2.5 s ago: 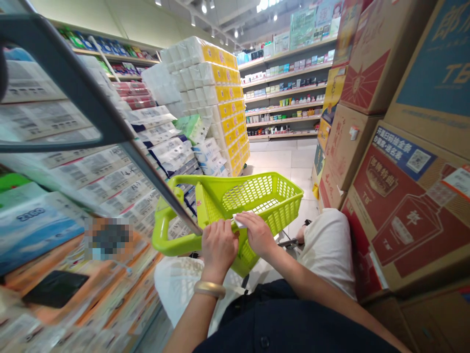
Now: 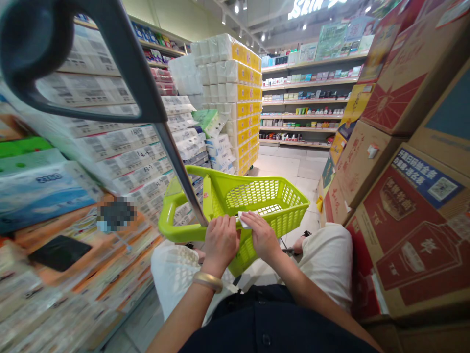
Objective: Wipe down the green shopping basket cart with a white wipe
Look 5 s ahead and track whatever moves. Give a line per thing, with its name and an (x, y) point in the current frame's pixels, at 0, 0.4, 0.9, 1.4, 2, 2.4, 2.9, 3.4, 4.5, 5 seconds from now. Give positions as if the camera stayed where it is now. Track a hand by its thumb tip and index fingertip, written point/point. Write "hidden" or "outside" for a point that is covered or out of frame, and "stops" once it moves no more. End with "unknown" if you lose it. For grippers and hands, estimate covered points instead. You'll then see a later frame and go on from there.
white wipe: (243, 220) (245, 219) (250, 218) (252, 218) (254, 217) (250, 218) (245, 219) (257, 216) (243, 221) (250, 217)
right hand: (256, 229)/(240, 216) (257, 228)/(241, 215) (259, 225)/(244, 214) (263, 226)/(248, 215) (263, 225)/(249, 214) (259, 226)/(245, 215) (257, 226)/(244, 216) (264, 223)/(251, 213) (254, 226)/(240, 218) (260, 225)/(246, 216)

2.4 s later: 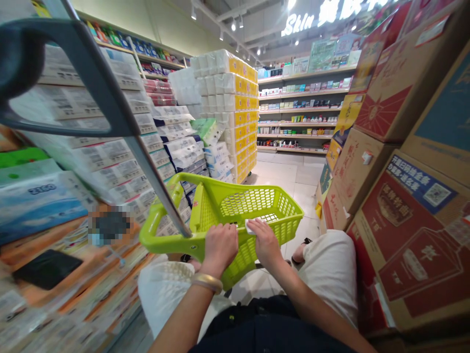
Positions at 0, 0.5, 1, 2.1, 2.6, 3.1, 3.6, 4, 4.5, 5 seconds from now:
white wipe: (249, 227) (244, 228) (256, 224) (241, 230) (249, 226) (260, 224) (263, 222) (263, 223) (261, 222) (254, 225)
right hand: (258, 234)/(244, 223) (257, 235)/(243, 225) (263, 232)/(250, 222) (253, 235)/(239, 227) (259, 234)/(245, 224) (266, 230)/(254, 221) (269, 229)/(257, 220) (268, 230)/(256, 220) (268, 230)/(255, 221) (264, 233)/(251, 223)

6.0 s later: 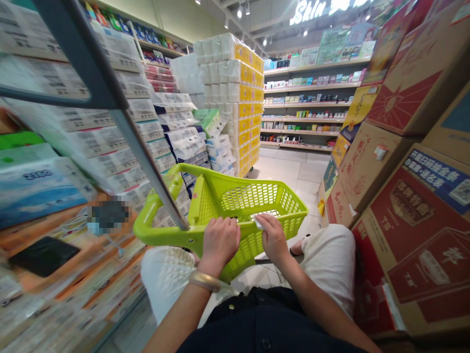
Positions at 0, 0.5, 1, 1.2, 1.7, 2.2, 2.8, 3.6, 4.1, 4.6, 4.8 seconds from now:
green shopping basket cart: (230, 212) (230, 212) (230, 212) (229, 211) (230, 212) (230, 212) (230, 212) (223, 211) (218, 211) stops
white wipe: (258, 221) (259, 221) (267, 219) (262, 220) (251, 223) (249, 223) (263, 219) (260, 223) (265, 221) (263, 221) (274, 219)
left hand: (238, 226)/(234, 230) (239, 226)/(234, 230) (239, 227)/(234, 230) (239, 226)/(234, 230) (239, 227)/(234, 230) (238, 227)/(235, 230) (237, 228)/(234, 230) (245, 230)/(243, 215) (250, 244)/(252, 221) stops
right hand: (267, 229)/(254, 217) (268, 229)/(255, 216) (274, 227)/(262, 215) (271, 227)/(258, 215) (263, 230)/(249, 218) (261, 232)/(246, 219) (272, 227)/(259, 215) (269, 230)/(256, 218) (274, 229)/(262, 217) (273, 230)/(260, 217) (280, 228)/(269, 215)

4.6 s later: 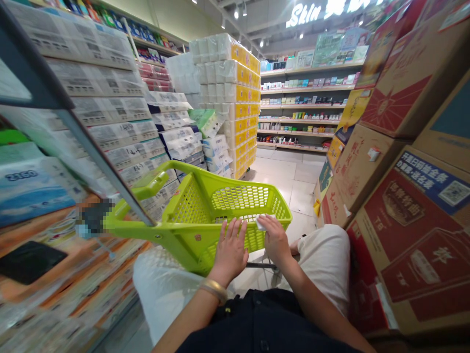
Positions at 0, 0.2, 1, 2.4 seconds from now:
white wipe: (260, 223) (270, 220) (256, 223) (266, 220)

